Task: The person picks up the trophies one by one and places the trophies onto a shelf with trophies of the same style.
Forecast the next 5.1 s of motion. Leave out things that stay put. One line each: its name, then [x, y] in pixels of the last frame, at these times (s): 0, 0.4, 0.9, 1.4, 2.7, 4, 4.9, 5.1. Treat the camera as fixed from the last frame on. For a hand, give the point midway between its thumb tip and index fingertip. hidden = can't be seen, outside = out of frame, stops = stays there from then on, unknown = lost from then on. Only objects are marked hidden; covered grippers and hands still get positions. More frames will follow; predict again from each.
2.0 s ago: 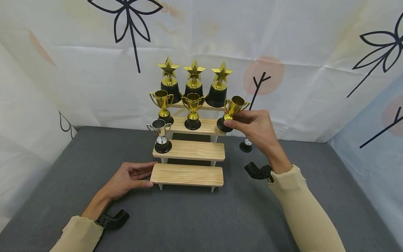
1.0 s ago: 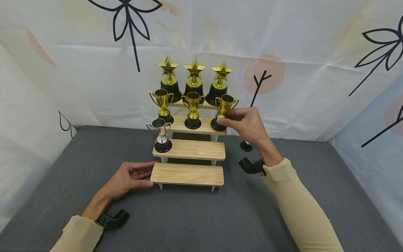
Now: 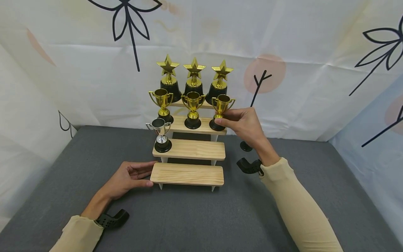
right hand: [215, 118] [215, 118] [215, 118] [215, 118] [223, 118] [246, 132] [264, 128] [267, 128]

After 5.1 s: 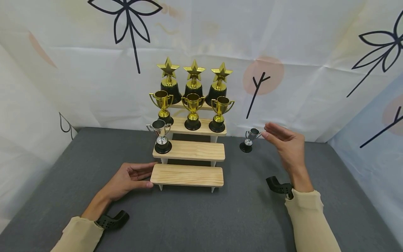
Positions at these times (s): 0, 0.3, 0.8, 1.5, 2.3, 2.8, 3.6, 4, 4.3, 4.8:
right hand: [266, 129] [267, 130] [263, 133] [251, 140] [247, 141] [246, 142] [247, 143] [247, 142] [248, 142] [249, 139]

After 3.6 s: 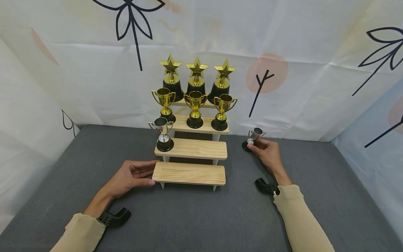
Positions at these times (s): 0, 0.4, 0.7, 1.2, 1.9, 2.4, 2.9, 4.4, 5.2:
silver cup trophy: [252, 139] [252, 139] [252, 137] [254, 136] [254, 132] [253, 130] [254, 130] [242, 136] [228, 141]
right hand: [249, 142] [249, 141] [250, 140] [251, 138] [251, 135] [250, 134] [250, 132] [238, 139] [224, 145]

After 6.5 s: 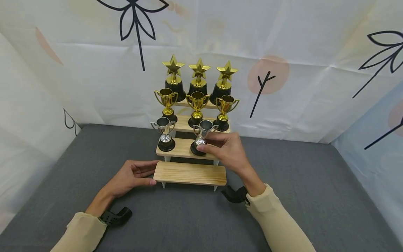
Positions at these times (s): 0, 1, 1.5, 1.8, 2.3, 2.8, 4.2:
right hand: [197, 143] [192, 144] [192, 143] [192, 143] [194, 143] [208, 146] unknown

